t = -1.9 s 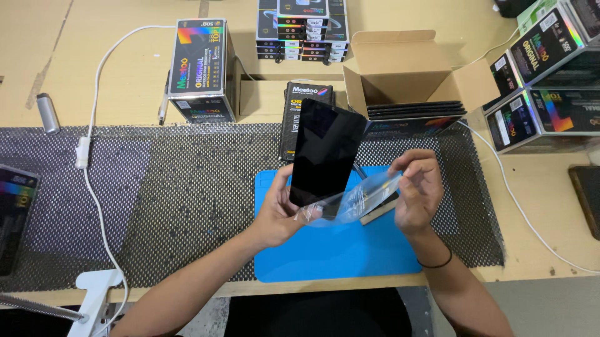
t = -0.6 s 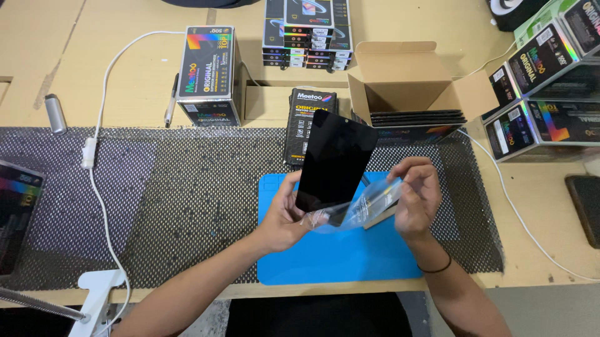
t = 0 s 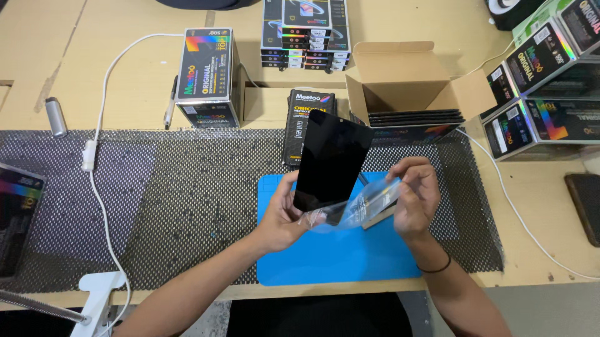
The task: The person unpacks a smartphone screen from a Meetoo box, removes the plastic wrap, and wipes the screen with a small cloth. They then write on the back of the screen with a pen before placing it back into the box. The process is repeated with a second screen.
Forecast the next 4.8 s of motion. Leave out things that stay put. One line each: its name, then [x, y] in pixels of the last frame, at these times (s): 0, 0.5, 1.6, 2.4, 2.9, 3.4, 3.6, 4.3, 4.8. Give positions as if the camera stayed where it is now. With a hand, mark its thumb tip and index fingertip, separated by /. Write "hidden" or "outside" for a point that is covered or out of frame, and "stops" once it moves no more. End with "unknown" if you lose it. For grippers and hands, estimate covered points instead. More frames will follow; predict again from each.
smartphone screen: [332, 166] [296, 141] [312, 149] [319, 152] [320, 156] [319, 155] [320, 156] [309, 149] [300, 142]
clear printed protective film: [360, 207] [353, 188] [360, 199] [359, 200] [359, 203] [353, 206] [353, 206] [345, 210] [345, 206]
left hand: [319, 221]/[311, 177] [311, 198]/[280, 152] [317, 213]/[293, 164] [315, 213]/[295, 169] [315, 214]/[298, 171] [315, 213]/[296, 168] [315, 212]/[298, 169] [312, 206]/[290, 163] [304, 196]/[281, 156]
right hand: [403, 190]/[407, 190] [410, 185]/[413, 189] [417, 184]/[419, 188] [414, 186]/[417, 188] [410, 188]/[412, 191] [402, 190]/[406, 193] [401, 190]/[405, 193] [387, 199]/[393, 203] [388, 221]/[398, 219]

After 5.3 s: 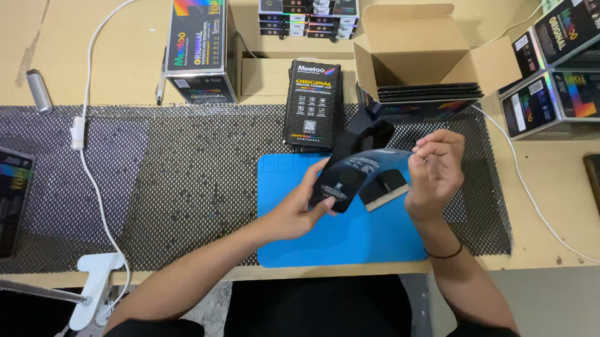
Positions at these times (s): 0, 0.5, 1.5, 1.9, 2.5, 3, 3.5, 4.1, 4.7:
smartphone screen: [350, 160] [312, 121] [289, 106] [297, 117] [335, 147] [363, 180] [345, 198] [336, 187] [333, 192]
clear printed protective film: [361, 166] [313, 207] [314, 198] [344, 180] [369, 181] [366, 180] [349, 180] [340, 172] [334, 173]
left hand: [335, 206]/[337, 161] [323, 183]/[302, 146] [313, 182]/[289, 140] [315, 181]/[289, 136] [333, 205]/[324, 152] [335, 224]/[352, 185] [308, 203]/[332, 187] [300, 170]/[327, 174] [300, 161]/[322, 173]
right hand: [414, 159]/[420, 166] [313, 260]/[319, 257] [340, 252]/[342, 247] [398, 203]/[401, 205] [440, 178]/[440, 184] [418, 163]/[422, 171] [396, 154]/[393, 156] [402, 158]/[402, 163] [395, 170]/[397, 176]

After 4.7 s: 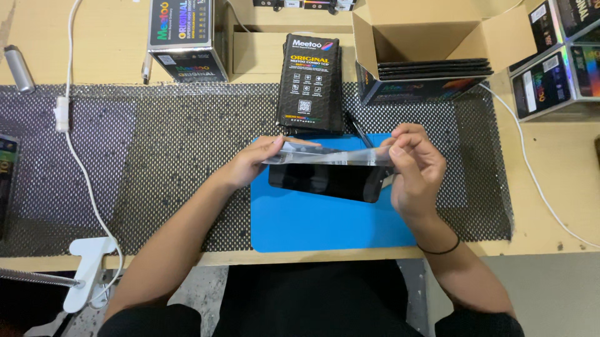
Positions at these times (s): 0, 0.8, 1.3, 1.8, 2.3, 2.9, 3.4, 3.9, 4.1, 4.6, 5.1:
smartphone screen: [327, 175] [329, 172] [327, 176] [340, 162] [346, 146] [333, 124] [351, 138] [326, 194] [324, 201] stops
clear printed protective film: [330, 155] [332, 154] [327, 156] [339, 156] [348, 145] [334, 124] [352, 138] [326, 194] [325, 201] stops
black squeegee with felt edge: [386, 178] [386, 178] [386, 178] [386, 178] [386, 178] [386, 178] [386, 178] [386, 178] [386, 178] [346, 177] [347, 186]
left hand: [292, 142]/[317, 155] [290, 141]/[313, 160] [291, 140]/[313, 155] [297, 149]/[323, 154] [300, 148]/[318, 157] [278, 131]/[314, 137] [310, 179]/[334, 159] [321, 191]/[310, 207] [311, 169]/[290, 185] [329, 172]/[332, 151] [333, 172]/[328, 158]
right hand: [394, 152]/[397, 158] [396, 151]/[397, 157] [391, 156]/[393, 161] [399, 145]/[401, 152] [415, 147]/[418, 154] [414, 122]/[412, 111] [407, 119]/[401, 114] [348, 157]/[345, 150] [341, 168]/[341, 161] [381, 194]/[370, 168] [383, 196]/[377, 190]

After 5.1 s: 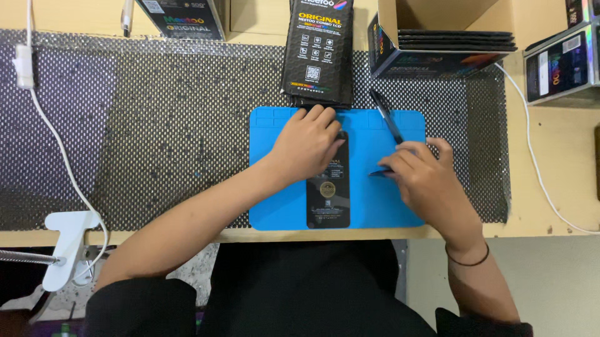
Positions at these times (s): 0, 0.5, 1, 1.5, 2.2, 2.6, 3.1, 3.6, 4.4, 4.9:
black squeegee with felt edge: [384, 171] [350, 221] [353, 223] [353, 225] [350, 226] [347, 224] [352, 223] [352, 220] [344, 227] [341, 199]
left hand: [339, 151]/[334, 136] [336, 147]/[333, 137] [337, 147]/[333, 137] [337, 148]/[334, 136] [339, 152]/[348, 139] [344, 141]/[352, 135] [344, 141]/[349, 134] [346, 138]/[351, 131] [341, 141]/[350, 130] [333, 135]/[342, 125]
right hand: [389, 178]/[385, 171] [342, 248]/[326, 240] [343, 242]/[326, 236] [343, 239]/[325, 237] [343, 237]/[327, 235] [337, 239]/[328, 234] [342, 237]/[328, 235] [337, 239]/[326, 233] [329, 244]/[320, 235] [326, 213]/[319, 207]

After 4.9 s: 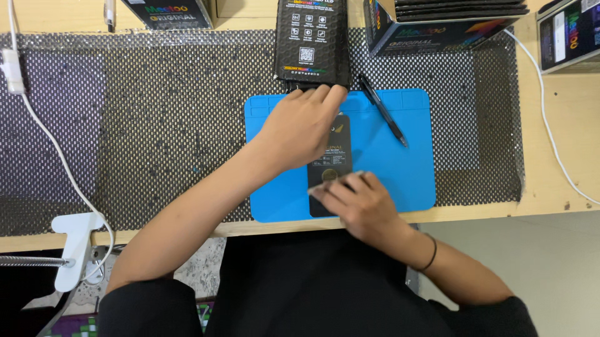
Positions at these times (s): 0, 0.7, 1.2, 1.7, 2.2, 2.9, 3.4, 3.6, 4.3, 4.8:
smartphone screen: [329, 166] [329, 164] [331, 164] [330, 166] [328, 165] [325, 156] [322, 96] [353, 64] [368, 56] [362, 63]
black squeegee with felt edge: [336, 189] [365, 150] [387, 120] [387, 110] [387, 101] [424, 105] stops
left hand: [329, 121]/[337, 110] [313, 102]/[323, 92] [331, 156]/[316, 120] [328, 172]/[314, 122] [327, 172]/[310, 125] [305, 108]/[314, 104] [291, 92]/[338, 86] [352, 147]/[358, 124] [344, 144]/[362, 149] [351, 152]/[359, 144]
right hand: [326, 202]/[319, 196] [324, 125]/[318, 122] [364, 124]/[377, 126] [342, 130]/[351, 130] [363, 100]/[364, 92] [330, 150]/[306, 155] [344, 130]/[339, 108] [369, 99]/[370, 90] [382, 86]/[383, 77] [370, 98]/[377, 88]

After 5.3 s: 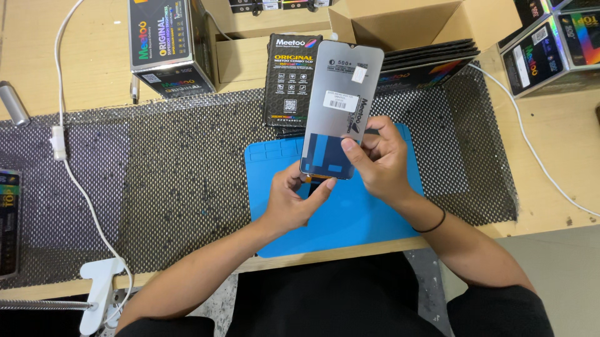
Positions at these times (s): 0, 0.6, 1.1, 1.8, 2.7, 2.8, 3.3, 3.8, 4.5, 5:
smartphone screen: [339, 110] [407, 65] [395, 67] [376, 78] [359, 104] [359, 104] [342, 124] [341, 129] [351, 158] [355, 153]
left hand: [336, 184]/[336, 174] [344, 203]/[345, 168] [357, 239]/[361, 238] [359, 251]/[358, 243] [305, 180]/[310, 153] [316, 185]/[322, 154] [288, 154]/[294, 160] [289, 152]/[294, 147] [282, 165]/[294, 169] [285, 163]/[299, 166]
right hand: [344, 143]/[351, 136] [411, 99]/[411, 92] [408, 96]/[405, 90] [391, 110]/[389, 104] [355, 141]/[350, 121] [354, 145]/[350, 117] [349, 145]/[354, 133] [361, 136]/[386, 118] [378, 160]/[396, 142] [388, 160]/[408, 138]

